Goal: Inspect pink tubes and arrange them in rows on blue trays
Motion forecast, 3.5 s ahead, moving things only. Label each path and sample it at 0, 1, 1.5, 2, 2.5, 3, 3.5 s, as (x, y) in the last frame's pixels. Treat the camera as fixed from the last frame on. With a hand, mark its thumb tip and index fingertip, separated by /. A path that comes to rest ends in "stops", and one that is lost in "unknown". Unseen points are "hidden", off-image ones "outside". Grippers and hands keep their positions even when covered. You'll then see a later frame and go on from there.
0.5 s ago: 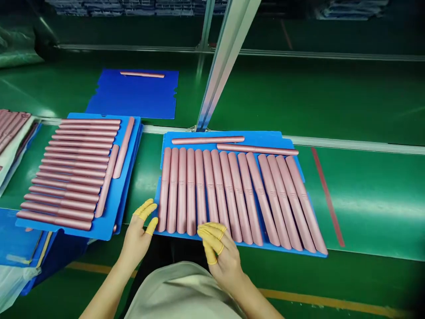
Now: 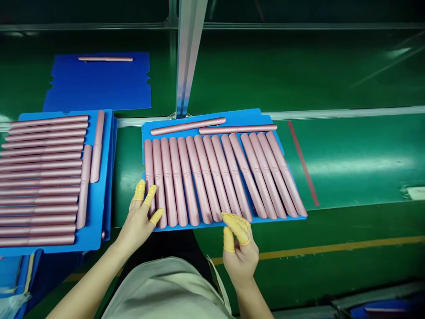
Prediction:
pink tube: (198, 180) (198, 180) (198, 180) (199, 184) (191, 193) (148, 184) (157, 194)
left hand: (159, 209)/(153, 187) (180, 209)/(183, 198) (203, 209)/(210, 201) (203, 210)/(197, 183) (209, 236)/(188, 189) (164, 261)/(151, 193) (162, 243)/(154, 200)
right hand: (227, 230)/(224, 221) (231, 243)/(228, 232) (227, 241)/(225, 230) (221, 231)/(218, 226) (231, 308)/(240, 299) outside (234, 272)/(234, 278)

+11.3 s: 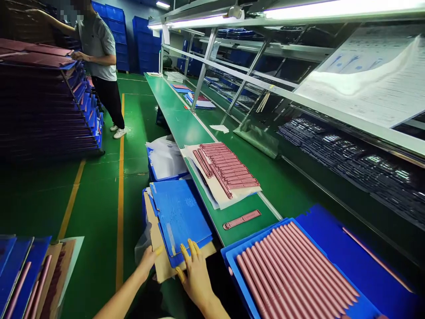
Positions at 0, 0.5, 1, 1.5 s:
empty flat blue tray: (181, 215) (183, 216) (187, 215) (190, 211)
brown cardboard sheet: (163, 254) (156, 254) (153, 251) (145, 246)
left hand: (162, 246)/(162, 244) (151, 251)/(153, 246) (150, 245)/(150, 242) (179, 231)/(181, 229)
right hand: (185, 273)/(183, 252) (171, 257)/(177, 242) (187, 253)/(183, 241) (192, 250)/(186, 238)

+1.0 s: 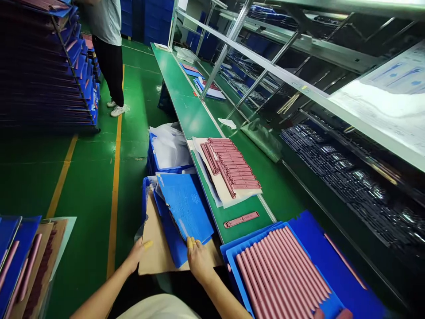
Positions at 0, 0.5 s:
brown cardboard sheet: (158, 246) (150, 241)
left hand: (154, 240)/(153, 235) (188, 229)/(188, 227)
right hand: (192, 250)/(187, 238) (201, 252)/(196, 238)

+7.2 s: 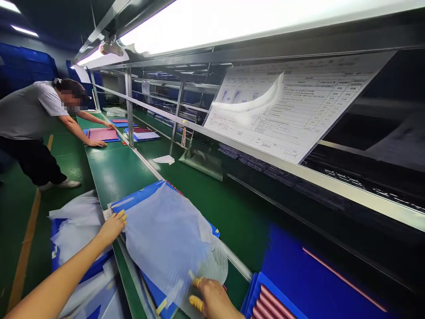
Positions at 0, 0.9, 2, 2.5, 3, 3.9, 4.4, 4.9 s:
translucent white foam sheet: (171, 241) (176, 219) (175, 223) (170, 216) (163, 219) (177, 229) (171, 227) (174, 221)
left hand: (122, 224)/(126, 226) (157, 224)/(157, 212) (145, 223)/(147, 212) unknown

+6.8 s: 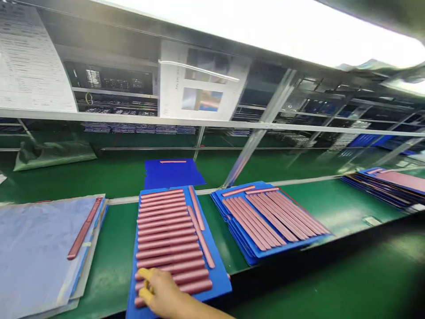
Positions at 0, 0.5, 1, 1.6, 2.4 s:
right hand: (143, 292)/(137, 283) outside (307, 267)/(294, 256) (330, 236)/(323, 228) (331, 226)/(327, 224)

